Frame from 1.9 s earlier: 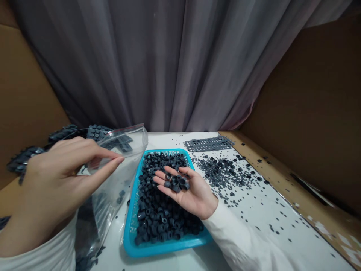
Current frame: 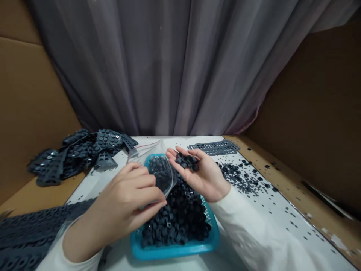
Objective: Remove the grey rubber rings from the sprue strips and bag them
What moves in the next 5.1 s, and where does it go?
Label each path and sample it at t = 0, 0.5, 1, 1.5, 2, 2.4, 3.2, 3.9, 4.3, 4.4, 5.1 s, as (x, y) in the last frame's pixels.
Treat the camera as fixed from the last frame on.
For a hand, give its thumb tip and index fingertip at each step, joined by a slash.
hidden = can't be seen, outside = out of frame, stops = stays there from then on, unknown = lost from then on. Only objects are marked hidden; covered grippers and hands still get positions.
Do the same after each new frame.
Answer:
clear plastic zip bag: (141, 169) (110, 194) (117, 186) (123, 191) (130, 189) (128, 189) (129, 189) (131, 191) stops
handful of grey rubber rings: hidden hidden hidden (177, 191) (185, 170) (184, 171) (184, 177) (191, 178) (192, 178) (191, 178) (189, 180)
left hand: (162, 195)/(161, 201) (135, 171)/(135, 176) (120, 155)/(121, 160) (131, 158)/(127, 162) (138, 160)/(134, 165) (137, 161)/(134, 165) (141, 162)/(136, 166) stops
right hand: (184, 153)/(176, 148) (186, 126)/(169, 131) (174, 234)/(157, 192) (177, 193)/(168, 194) (181, 174)/(182, 168) (180, 174)/(182, 170) (184, 166)/(183, 169) (183, 170)/(190, 167) (184, 172)/(188, 166) (184, 169)/(185, 165) (187, 171)/(185, 163)

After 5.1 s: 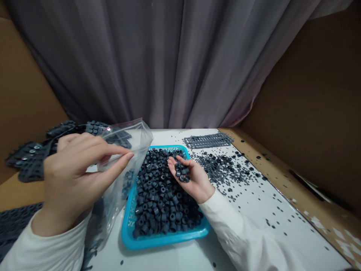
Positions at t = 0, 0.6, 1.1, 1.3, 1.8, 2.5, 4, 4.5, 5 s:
clear plastic zip bag: (118, 183) (118, 184) (128, 156) (123, 153) (100, 157) (84, 169) (111, 147) (120, 149) (126, 149)
handful of grey rubber rings: (182, 172) (181, 173) (188, 151) (160, 144) hidden hidden hidden hidden hidden
small bunch of grey rubber rings: hidden hidden hidden hidden hidden hidden (167, 185) (169, 177) (171, 175)
left hand: (129, 154)/(124, 159) (130, 155)/(126, 158) (160, 177)/(161, 182) (160, 176)/(160, 183) (149, 168)/(149, 174) (87, 118)/(81, 121) (133, 155)/(127, 159) (136, 157)/(130, 160) (138, 157)/(133, 162)
right hand: (181, 163)/(179, 155) (180, 162)/(176, 156) (184, 143)/(181, 136) (160, 133)/(156, 130) (143, 125)/(127, 132) (170, 200)/(165, 174) (167, 197)/(157, 189) (165, 184)/(162, 179) (165, 184)/(165, 176)

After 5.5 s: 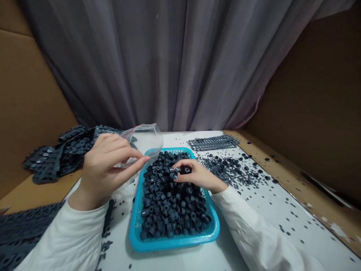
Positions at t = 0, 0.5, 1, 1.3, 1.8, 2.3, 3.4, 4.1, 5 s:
small bunch of grey rubber rings: (180, 172) (179, 167) (182, 163) (181, 164) (180, 164) hidden hidden hidden hidden
right hand: (174, 181)/(173, 173) (176, 174)/(177, 168) (179, 170)/(179, 164) (179, 170)/(180, 165) (176, 172)/(177, 167) (181, 167)/(172, 159) (184, 166)/(182, 165) (181, 170)/(178, 168) (175, 165)/(174, 165)

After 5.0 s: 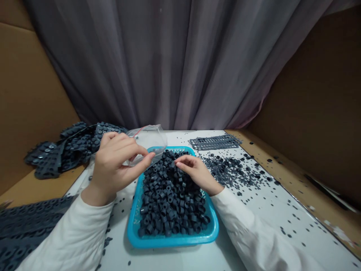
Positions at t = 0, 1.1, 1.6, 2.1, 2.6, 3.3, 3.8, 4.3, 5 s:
clear plastic zip bag: (135, 148) (135, 148) (134, 149) (134, 148) (127, 157) (102, 163) (102, 168) (99, 166) (93, 169)
small bunch of grey rubber rings: hidden hidden (177, 169) (188, 162) (195, 160) (162, 141) (163, 144) hidden hidden
single grey rubber ring: hidden hidden hidden hidden hidden hidden (151, 145) (141, 138) (147, 148)
left hand: (151, 154)/(145, 161) (150, 154)/(144, 159) (151, 153)/(145, 159) (150, 155)/(144, 161) (156, 161)/(150, 166) (140, 153)/(141, 151) (145, 147)/(146, 148) (137, 144)/(136, 145) (142, 152)/(142, 148)
right hand: (176, 164)/(175, 164) (177, 174)/(171, 161) (172, 170)/(168, 169) (183, 153)/(182, 151) (187, 149)/(188, 146) (148, 132)/(146, 131) (150, 135)/(148, 134) (126, 150)/(128, 148) (147, 156)/(139, 145)

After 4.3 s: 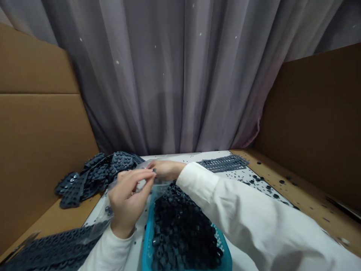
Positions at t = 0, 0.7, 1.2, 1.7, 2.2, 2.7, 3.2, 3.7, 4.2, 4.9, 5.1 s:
clear plastic zip bag: (121, 196) (121, 197) (124, 199) (127, 198) (131, 199) (138, 201) stops
blue plastic basket of rubber rings: (183, 226) (183, 226) (183, 226) (183, 226) (183, 226) (183, 226) (178, 209) (172, 194) (169, 199) stops
single grey rubber ring: (155, 171) (160, 180) (174, 200) (178, 199) (221, 208) (225, 225) (227, 223) hidden hidden (194, 246) (181, 211)
thin white stick tool: hidden hidden hidden hidden hidden hidden hidden hidden (232, 198) outside (205, 250)
left hand: (152, 176)/(152, 177) (156, 183)/(156, 180) (169, 202)/(171, 200) (172, 202)/(174, 199) (164, 186)/(162, 185) (191, 225)/(199, 204) (189, 252)/(200, 246) (178, 224)/(184, 219) (194, 252)/(201, 241) (193, 258)/(190, 229) (181, 218)/(180, 203)
right hand: (141, 180)/(143, 178) (160, 187)/(154, 177) (176, 205)/(172, 197) (178, 205)/(177, 199) (221, 209)/(221, 209) (227, 230)/(227, 225) (228, 224)/(226, 222) (203, 211)/(200, 209) (228, 196)/(224, 197) (201, 252)/(196, 239) (181, 219)/(178, 208)

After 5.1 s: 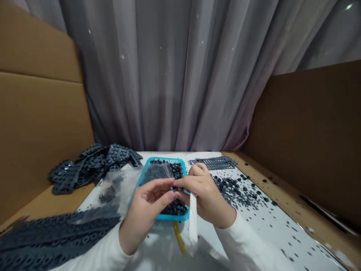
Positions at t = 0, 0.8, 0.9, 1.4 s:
single grey rubber ring: (174, 189) (172, 190) (169, 192) (165, 190)
thin white stick tool: (193, 218) (222, 200) (217, 209) (211, 211)
left hand: (175, 194)/(174, 184) (170, 190)/(169, 186) (170, 192)/(169, 190) (166, 190)/(167, 193)
right hand: (175, 194)/(172, 187) (185, 193)/(190, 190) (183, 199)/(187, 198) (179, 201)/(183, 201)

